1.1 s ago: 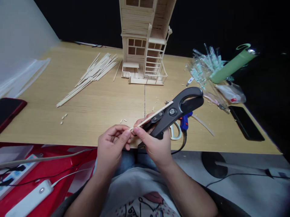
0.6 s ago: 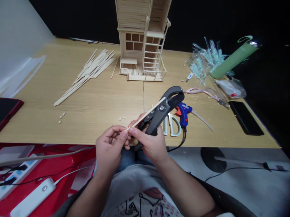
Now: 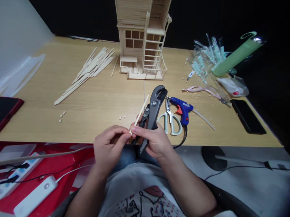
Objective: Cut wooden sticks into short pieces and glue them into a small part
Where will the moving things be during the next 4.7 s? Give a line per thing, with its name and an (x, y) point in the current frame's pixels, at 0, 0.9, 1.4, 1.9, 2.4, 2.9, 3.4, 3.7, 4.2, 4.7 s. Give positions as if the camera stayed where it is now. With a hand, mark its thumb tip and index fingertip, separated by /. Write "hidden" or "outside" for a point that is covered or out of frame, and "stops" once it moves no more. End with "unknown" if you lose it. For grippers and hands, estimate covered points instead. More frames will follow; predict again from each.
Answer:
black hand cutter: (153, 112) (154, 111) (148, 129) (132, 141) (129, 145) (129, 146) (131, 147) (132, 148) (139, 144) (142, 98)
long thin wooden stick: (140, 113) (142, 112) (127, 104) (137, 115) (134, 123) (132, 130) (134, 131) (135, 132) (146, 106) (143, 111)
short wooden stick piece: (130, 132) (127, 129) (112, 123) (119, 131) (117, 136) hidden hidden hidden (114, 130) (116, 120)
left hand: (129, 134)/(130, 135) (128, 131)/(127, 132) (112, 126)/(111, 127) (117, 133)/(118, 134) (117, 138)/(117, 138) (119, 142)/(118, 142) (122, 143)/(121, 143) (123, 143)/(122, 145) (116, 132)/(114, 133) (115, 121)/(116, 122)
right hand: (130, 128)/(137, 123) (125, 127)/(135, 122) (134, 141)/(133, 135) (123, 161)/(128, 154) (121, 162)/(129, 161) (123, 161)/(129, 164) (124, 160)/(131, 165) (125, 159)/(135, 166) (132, 156)/(144, 166) (148, 112)/(152, 110)

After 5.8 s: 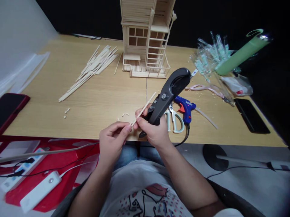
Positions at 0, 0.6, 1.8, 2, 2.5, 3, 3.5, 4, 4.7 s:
black hand cutter: (163, 101) (158, 102) (154, 104) (155, 104) (152, 115) (141, 135) (138, 139) (135, 146) (140, 142)
long thin wooden stick: (144, 108) (143, 110) (139, 112) (139, 114) (131, 106) (140, 113) (142, 120) (139, 128) (139, 83)
short wooden stick piece: (131, 124) (131, 124) (128, 127) (128, 126) (120, 123) hidden hidden hidden (120, 125)
left hand: (131, 125)/(132, 127) (130, 126)/(132, 128) (127, 129)/(129, 130) (127, 128)/(128, 130) (118, 125)/(119, 126) (124, 131)/(126, 130) (125, 133)/(127, 132) (125, 140)/(126, 139) (120, 129)/(120, 129)
right hand: (135, 118)/(146, 115) (129, 123)/(142, 119) (128, 126)/(139, 121) (126, 125)/(138, 122) (135, 131)/(136, 128) (133, 151)/(135, 147) (131, 153)/(138, 154) (130, 158)/(139, 162) (135, 154)/(143, 159)

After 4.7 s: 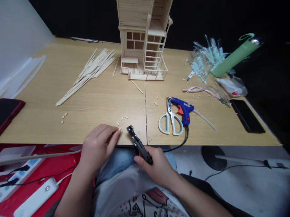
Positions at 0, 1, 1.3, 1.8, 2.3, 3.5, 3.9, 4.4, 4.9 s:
black hand cutter: (140, 146) (129, 87) (137, 89) (154, 106) (154, 108) (153, 110) (145, 130) (137, 143) (135, 150)
long thin wooden stick: (137, 87) (132, 95) (130, 98) (139, 116) (140, 115) (140, 119) (127, 113) (141, 124) (137, 134)
short wooden stick piece: (120, 129) (109, 120) (112, 123) (131, 130) (132, 130) (131, 133) (117, 128) hidden hidden
left hand: (120, 133)/(119, 133) (110, 122)/(110, 122) (112, 126)/(114, 126) (132, 132)/(133, 135) (133, 133)/(134, 135) (131, 135)/(132, 136) (117, 131)/(117, 131) (123, 138)/(125, 138) (124, 145)/(126, 143)
right hand: (135, 158)/(143, 163) (138, 97)/(137, 92) (133, 112)/(135, 106) (133, 130)/(140, 120) (133, 133)/(141, 123) (129, 132)/(139, 127) (135, 149)/(139, 145) (132, 160)/(135, 154) (131, 161)/(137, 165)

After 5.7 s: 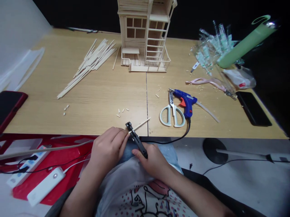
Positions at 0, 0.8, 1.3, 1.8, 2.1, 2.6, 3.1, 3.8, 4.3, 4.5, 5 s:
black hand cutter: (137, 140) (146, 136) (167, 94) (172, 85) (222, 73) (196, 92) (165, 100) (158, 102) (158, 103) (158, 103) (143, 133)
long thin wooden stick: (140, 125) hidden hidden hidden (157, 112) (145, 118) (143, 114) (141, 115) (141, 116) (140, 116) (134, 110)
short wooden stick piece: hidden (118, 123) (113, 115) (115, 117) (133, 125) (135, 128) (133, 126) (132, 130) (131, 128) (131, 128) (123, 122)
left hand: (127, 136)/(128, 135) (119, 126)/(117, 127) (113, 116)/(112, 117) (115, 120)/(116, 120) (132, 127)/(134, 128) (136, 130)/(137, 132) (132, 128)/(135, 130) (131, 131)/(134, 134) (131, 130)/(132, 131) (131, 131)/(131, 132) (122, 126)/(124, 126)
right hand: (131, 151)/(136, 156) (144, 145)/(151, 148) (172, 105)/(176, 102) (173, 103)/(175, 99) (165, 99)/(176, 99) (149, 108)/(160, 109) (133, 125)/(148, 122) (132, 128)/(144, 121) (130, 126)/(143, 121) (128, 127)/(141, 122) (134, 147)/(137, 149)

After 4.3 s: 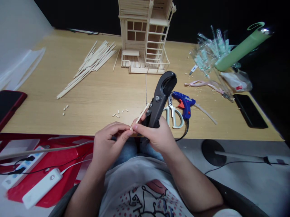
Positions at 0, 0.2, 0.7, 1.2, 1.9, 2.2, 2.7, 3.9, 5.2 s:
black hand cutter: (158, 104) (158, 103) (143, 133) (135, 136) (133, 141) (134, 141) (148, 129) (146, 97) (164, 101)
long thin wooden stick: (140, 116) (140, 116) (133, 110) (137, 118) (135, 127) (152, 118) (152, 118) hidden (143, 117)
short wooden stick piece: (131, 128) (131, 128) (123, 122) hidden hidden hidden (118, 119) (126, 119) (134, 126)
left hand: (131, 130)/(132, 131) (130, 131)/(131, 132) (122, 125)/(124, 125) (121, 132)/(124, 129) (124, 136)/(124, 136) (125, 136)/(124, 138) (118, 122)/(116, 122) (125, 123)/(127, 124) (134, 128)/(135, 131)
right hand: (130, 125)/(142, 121) (128, 126)/(141, 122) (134, 147)/(137, 149) (127, 152)/(136, 151) (127, 152)/(134, 157) (128, 152)/(137, 157) (148, 139)/(151, 139) (150, 120)/(148, 115) (139, 126)/(150, 114)

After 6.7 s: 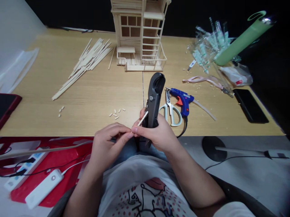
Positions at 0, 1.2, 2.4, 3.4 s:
black hand cutter: (153, 105) (151, 108) (140, 132) (133, 140)
long thin wooden stick: (141, 121) (139, 121) (131, 116) (132, 127)
short wooden stick piece: (133, 130) (132, 132) (122, 124) hidden
left hand: (132, 133)/(134, 135) (131, 133)/(132, 135) (120, 128)/(122, 128) (123, 134)/(124, 134)
right hand: (130, 131)/(142, 118) (131, 130)/(140, 119) (131, 149)/(134, 143) (126, 151)/(133, 156)

